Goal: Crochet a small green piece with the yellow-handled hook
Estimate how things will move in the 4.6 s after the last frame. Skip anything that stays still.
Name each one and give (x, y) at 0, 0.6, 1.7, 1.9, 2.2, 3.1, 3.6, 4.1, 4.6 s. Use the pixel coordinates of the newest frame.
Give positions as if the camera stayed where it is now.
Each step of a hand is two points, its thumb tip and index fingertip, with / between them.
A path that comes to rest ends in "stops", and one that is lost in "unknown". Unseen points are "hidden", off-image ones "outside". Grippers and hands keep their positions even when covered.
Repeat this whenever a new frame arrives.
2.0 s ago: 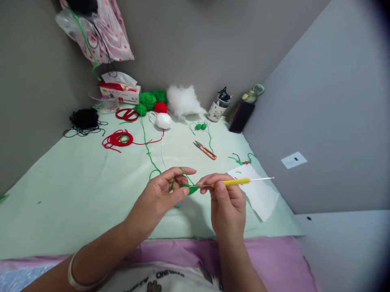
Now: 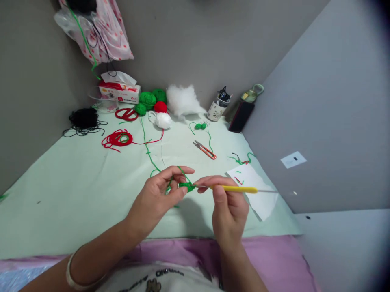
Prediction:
yellow-handled crochet hook: (235, 189) (231, 193) (233, 183) (236, 202) (203, 226) (237, 191) (230, 179) (203, 227) (231, 196)
left hand: (190, 184)/(193, 173) (196, 181)/(195, 164) (189, 183)/(193, 170) (187, 184)/(191, 172) (194, 182)/(194, 167) (194, 182)/(195, 168) (192, 185)/(194, 170) (195, 184)/(195, 164) (196, 183)/(196, 166)
right hand: (214, 184)/(202, 184) (209, 184)/(200, 184) (216, 181)/(204, 184) (210, 193)/(199, 189) (196, 196)/(184, 189) (211, 185)/(202, 184) (217, 176)/(204, 181) (196, 196)/(184, 189) (202, 187)/(193, 183)

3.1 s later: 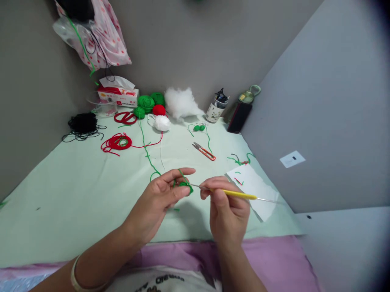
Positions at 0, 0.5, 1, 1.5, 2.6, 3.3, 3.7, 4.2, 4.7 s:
yellow-handled crochet hook: (236, 194) (229, 182) (204, 231) (230, 199) (231, 212) (213, 223) (223, 195) (232, 193) (235, 191)
right hand: (211, 188)/(201, 187) (216, 179)/(204, 184) (196, 200)/(184, 193) (202, 191)/(192, 187) (203, 197)/(191, 194) (196, 197)/(189, 189) (208, 187)/(200, 187) (211, 189)/(200, 188) (213, 189)/(202, 189)

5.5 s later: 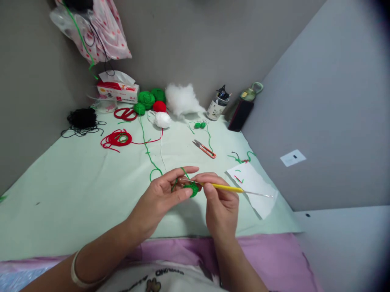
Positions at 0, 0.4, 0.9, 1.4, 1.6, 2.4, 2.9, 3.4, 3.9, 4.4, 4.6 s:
yellow-handled crochet hook: (225, 187) (230, 181) (215, 223) (215, 214) (229, 209) (233, 186) (209, 228) (223, 208) (226, 192) (235, 195) (205, 227)
small green crochet piece: (192, 189) (188, 188) (190, 189) (186, 184) (191, 188) (188, 190) (193, 187) (186, 183) (191, 188) (186, 188) (187, 186)
right hand: (208, 181)/(201, 181) (217, 180)/(204, 183) (202, 194)/(191, 189) (197, 192)/(188, 185) (207, 191)/(198, 185) (217, 184)/(204, 186) (199, 198)/(189, 190) (197, 191)/(189, 184) (207, 183)/(201, 183) (210, 189)/(199, 186) (198, 197)/(186, 190)

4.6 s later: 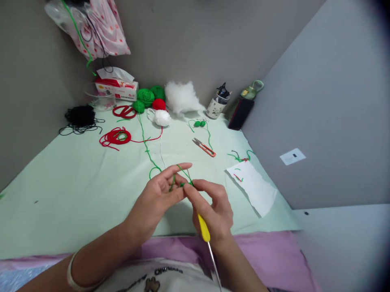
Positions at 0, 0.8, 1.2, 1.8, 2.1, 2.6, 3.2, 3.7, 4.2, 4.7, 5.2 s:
yellow-handled crochet hook: (203, 225) (235, 198) (226, 180) (207, 226) (225, 190) (237, 191) (229, 181) (238, 194) (218, 214) (226, 178) (229, 212)
left hand: (193, 184)/(193, 166) (189, 178)/(194, 167) (190, 182)/(194, 170) (194, 183)/(193, 166) (192, 184)/(194, 168) (188, 176)/(192, 166) (187, 183)/(191, 169) (189, 178)/(191, 163) (192, 177)/(195, 167) (191, 182)/(193, 172) (189, 183)/(190, 172)
right hand: (196, 195)/(184, 189) (209, 186)/(201, 182) (212, 177)/(202, 179) (199, 195)/(187, 188) (210, 182)/(200, 183) (213, 183)/(203, 182) (215, 179)/(202, 181) (213, 186)/(202, 183) (201, 191)/(193, 182) (215, 175)/(204, 179) (207, 197)/(195, 190)

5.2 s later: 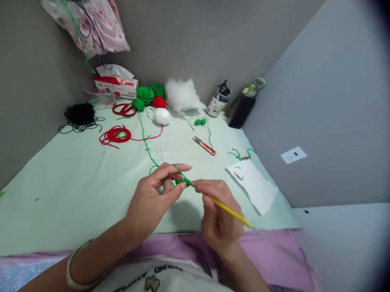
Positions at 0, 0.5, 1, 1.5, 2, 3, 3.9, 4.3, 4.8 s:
yellow-handled crochet hook: (230, 211) (241, 196) (218, 217) (227, 181) (235, 186) (232, 193) (238, 188) (222, 185) (229, 177)
small green crochet piece: (183, 182) (185, 181) (188, 190) (191, 186) (187, 185) (188, 185) (184, 181) (191, 186) (188, 184)
left hand: (189, 181)/(190, 171) (189, 177)/(192, 163) (193, 178)/(196, 169) (191, 180)/(195, 171) (189, 182)/(192, 168) (196, 182)/(195, 161) (191, 174)/(192, 161) (198, 182)/(193, 160) (191, 181)/(190, 165)
right hand: (208, 196)/(195, 188) (215, 187)/(204, 184) (201, 191)/(192, 185) (212, 178)/(202, 178) (215, 181)/(203, 182) (210, 184)/(201, 183) (212, 181)/(203, 179) (203, 180)/(194, 179) (216, 173)/(204, 179)

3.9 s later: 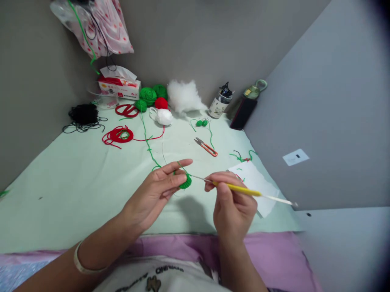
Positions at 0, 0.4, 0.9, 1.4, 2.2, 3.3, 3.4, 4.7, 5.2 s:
yellow-handled crochet hook: (239, 189) (223, 186) (230, 178) (239, 189) (234, 180) (230, 208) (230, 223) (226, 188) (232, 181)
small green crochet piece: (186, 181) (193, 187) (190, 185) (187, 184) (189, 188) (186, 187) (189, 186) (192, 187) (188, 186)
left hand: (193, 175)/(194, 162) (200, 182)/(194, 161) (193, 182)/(192, 166) (191, 182)/(192, 168) (191, 185)/(194, 171) (189, 188)/(194, 172) (193, 188)/(194, 168) (196, 184)/(197, 168) (188, 184)/(192, 170)
right hand: (213, 182)/(205, 179) (205, 180)/(196, 179) (218, 174)/(206, 179) (217, 184)/(205, 183) (220, 177)/(208, 182) (207, 196)/(197, 191) (202, 198)/(193, 191) (210, 180)/(201, 180) (217, 179)/(205, 181)

